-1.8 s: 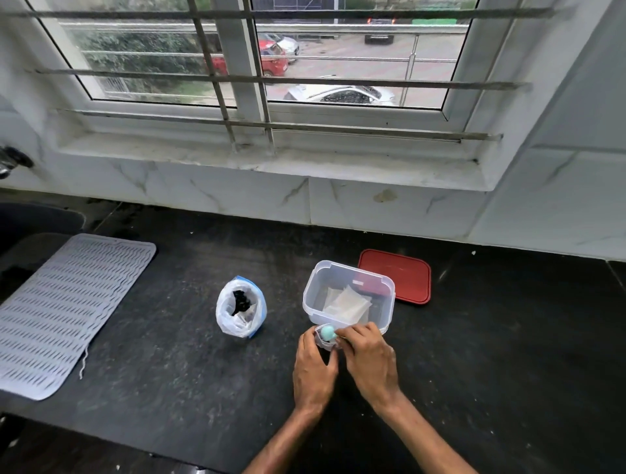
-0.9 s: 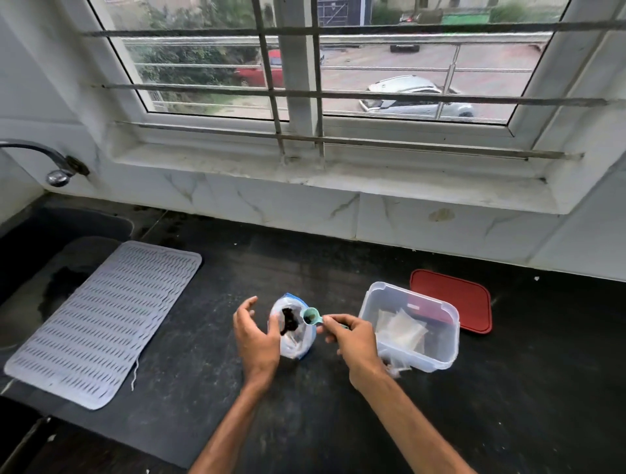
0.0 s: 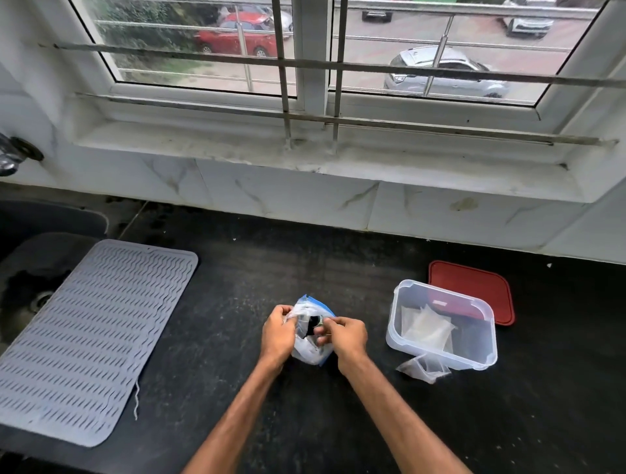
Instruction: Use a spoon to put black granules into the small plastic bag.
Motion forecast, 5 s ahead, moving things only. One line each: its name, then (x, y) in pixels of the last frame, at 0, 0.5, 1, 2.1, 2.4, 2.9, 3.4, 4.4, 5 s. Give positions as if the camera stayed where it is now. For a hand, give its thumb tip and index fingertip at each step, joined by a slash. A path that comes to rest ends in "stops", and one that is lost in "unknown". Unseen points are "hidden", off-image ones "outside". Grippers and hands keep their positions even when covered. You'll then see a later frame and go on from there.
light blue measuring spoon: (320, 326) (336, 328) (480, 362) (494, 389) (506, 388) (587, 392) (558, 402) (612, 457) (612, 457)
small clear zip bag: (424, 368) (424, 368) (424, 368) (419, 369) (422, 368) (424, 369) (432, 374) (436, 360) (434, 363)
left hand: (293, 318)/(295, 315) (293, 310)/(287, 307) (425, 379)/(408, 355) (425, 374)/(419, 352) (427, 377)/(421, 353) (422, 374)/(419, 363) (434, 370)/(436, 370) (438, 364)/(428, 341) (445, 379)/(436, 350)
right hand: (328, 327)/(320, 329) (338, 330)/(333, 331) (466, 355)/(461, 357) (450, 377)/(446, 366) (456, 372)/(453, 366) (533, 386)/(536, 374) (522, 394)/(529, 385) (463, 370)/(467, 373) (474, 363)/(476, 365)

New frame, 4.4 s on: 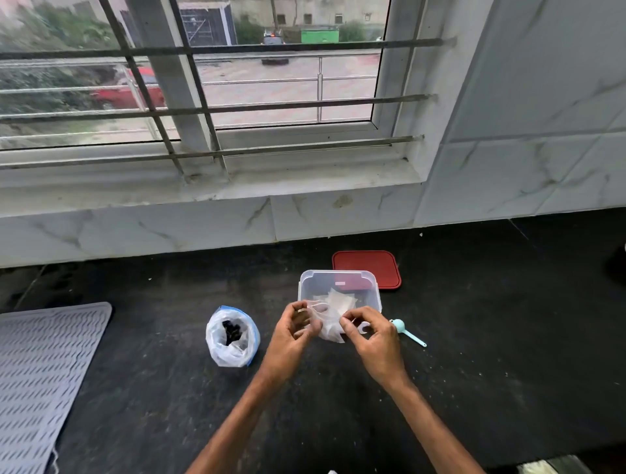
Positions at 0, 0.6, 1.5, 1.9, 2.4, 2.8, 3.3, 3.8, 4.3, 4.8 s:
left hand: (322, 323)/(315, 309) (328, 333)/(323, 315) (320, 315)/(316, 313) (317, 311)/(314, 310) (318, 314)/(314, 313) (314, 310)/(310, 312) (307, 313)/(307, 313) (317, 318)/(313, 314) (321, 319)/(317, 317) (318, 329)/(310, 330)
right hand: (342, 322)/(344, 323) (345, 313)/(346, 314) (321, 313)/(323, 309) (317, 313)/(323, 307) (320, 314)/(323, 311) (327, 312)/(330, 308) (333, 314)/(335, 309) (337, 312)/(338, 312) (327, 322)/(328, 318) (339, 327)/(343, 327)

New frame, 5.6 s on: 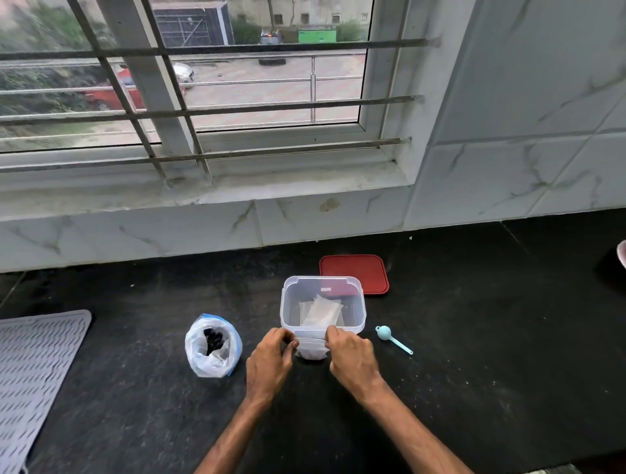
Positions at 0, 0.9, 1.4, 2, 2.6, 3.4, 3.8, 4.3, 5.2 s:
small clear zip bag: (311, 347) (367, 356) (367, 356) (367, 356) (299, 386) (293, 364) (282, 361) hidden hidden
small clear zip bag: (322, 312) (322, 312) (313, 317) (304, 312) (257, 335) (257, 363) (266, 355) (263, 335) (255, 346)
left hand: (296, 341)/(292, 342) (278, 323)/(273, 321) (262, 347)/(258, 345) (288, 321)/(288, 326) (253, 329)/(253, 338) (254, 348)/(249, 356) (264, 342)/(258, 355) (268, 342)/(270, 353) (259, 343)/(264, 352)
right hand: (344, 357)/(332, 349) (328, 306)/(330, 306) (328, 316)/(325, 313) (309, 318)/(306, 301) (304, 383)/(306, 370) (316, 351)/(313, 336) (288, 340)/(295, 329) (266, 353)/(272, 348) (262, 345)/(264, 344)

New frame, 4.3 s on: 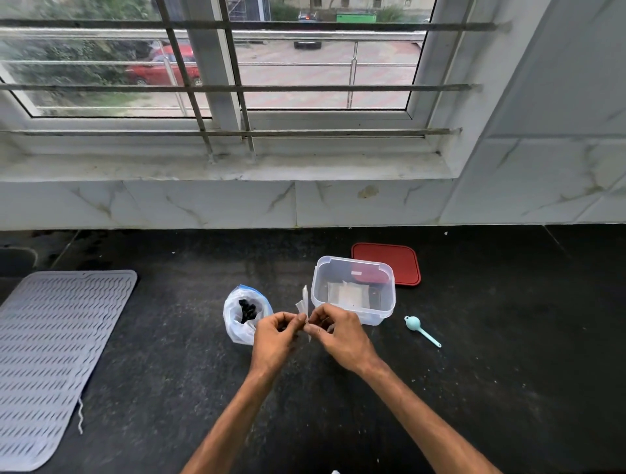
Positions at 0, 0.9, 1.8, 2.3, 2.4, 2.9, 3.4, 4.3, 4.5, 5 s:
small clear zip bag: (304, 308) (294, 319) (295, 333) (297, 325) (295, 325) (285, 324) (268, 342) (231, 364) (230, 380) (307, 371)
left hand: (306, 316)/(306, 327) (297, 316)/(301, 325) (302, 311)/(301, 323) (293, 314)/(284, 331) (294, 314)/(286, 331) (297, 309)/(302, 304) (312, 338)/(307, 306) (296, 341)/(290, 326) (303, 345)/(292, 338) (327, 352)/(324, 323)
right hand: (303, 326)/(309, 322) (300, 318)/(302, 318) (299, 317)/(299, 317) (317, 304)/(326, 306) (317, 299)/(322, 297) (298, 313)/(302, 310) (293, 320)/(304, 317) (287, 353)/(281, 347) (308, 347)/(293, 352) (329, 352)/(316, 349)

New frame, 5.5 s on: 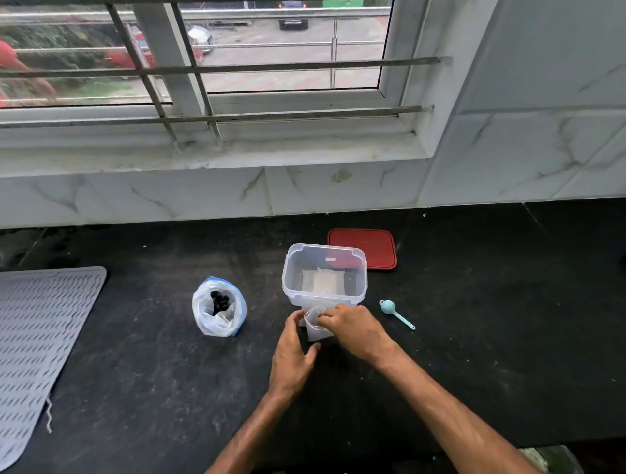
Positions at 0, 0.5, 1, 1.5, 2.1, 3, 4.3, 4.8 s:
light blue measuring spoon: (396, 314) (396, 314) (396, 314) (396, 314) (396, 314) (396, 314) (347, 253) (230, 313)
white and blue bag of black granules: (219, 307) (219, 307) (219, 307) (219, 307) (219, 307) (219, 307) (221, 305) (223, 323)
clear plastic container: (325, 276) (326, 276) (346, 284) (346, 282) (337, 277) stops
small clear zip bag: (305, 321) (305, 321) (305, 321) (337, 336) (326, 314) hidden (334, 315) (334, 315)
small clear zip bag: (317, 324) (392, 345) (392, 345) (392, 345) (392, 345) (324, 343) (324, 335) (324, 335)
left hand: (319, 348)/(305, 310) (296, 325)/(291, 290) (301, 314)/(296, 287) (330, 321)/(327, 308) (305, 305)/(307, 292) (315, 332)/(309, 321) (218, 303)/(193, 303) (213, 324)/(208, 327)
right hand: (334, 323)/(316, 318) (357, 310)/(348, 295) (388, 284)/(389, 277) (356, 327)/(359, 325) (340, 310)/(354, 304) (327, 321)/(329, 314) (346, 255)/(343, 245) (237, 310)/(242, 309)

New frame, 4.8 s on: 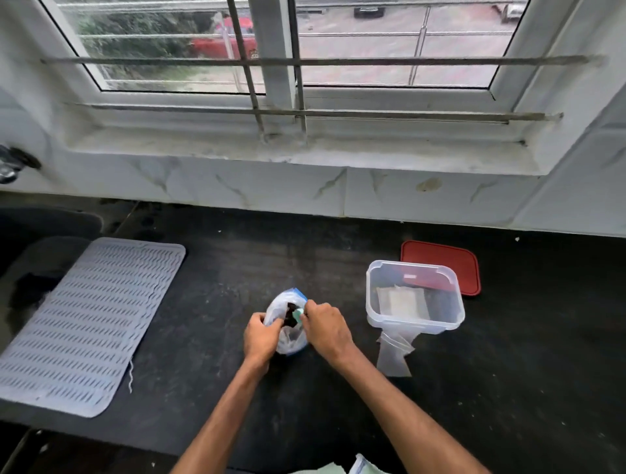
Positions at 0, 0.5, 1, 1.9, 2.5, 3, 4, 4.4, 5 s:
light blue measuring spoon: (298, 315) (298, 316) (296, 323) (425, 334) (418, 336) (422, 326) (287, 318) (283, 314) (289, 315)
white and blue bag of black granules: (288, 322) (288, 321) (283, 323) (284, 325) (284, 325) (284, 325) (279, 306) (280, 329) (282, 327)
small clear zip bag: (393, 357) (393, 357) (393, 357) (392, 351) (402, 343) (399, 344) (389, 351) stops
left hand: (280, 321)/(274, 324) (284, 320)/(274, 316) (276, 318)/(264, 303) (411, 355)/(385, 339) (426, 346)/(404, 323) (421, 350)/(396, 327) (286, 306)/(267, 283) (273, 312)/(268, 305) (274, 315)/(278, 311)
right hand: (307, 313)/(311, 313) (305, 320)/(303, 328) (303, 321)/(300, 325) (435, 340)/(431, 330) (424, 347)/(423, 329) (429, 335)/(430, 324) (297, 322)/(294, 325) (293, 321)/(290, 319) (298, 322)/(293, 326)

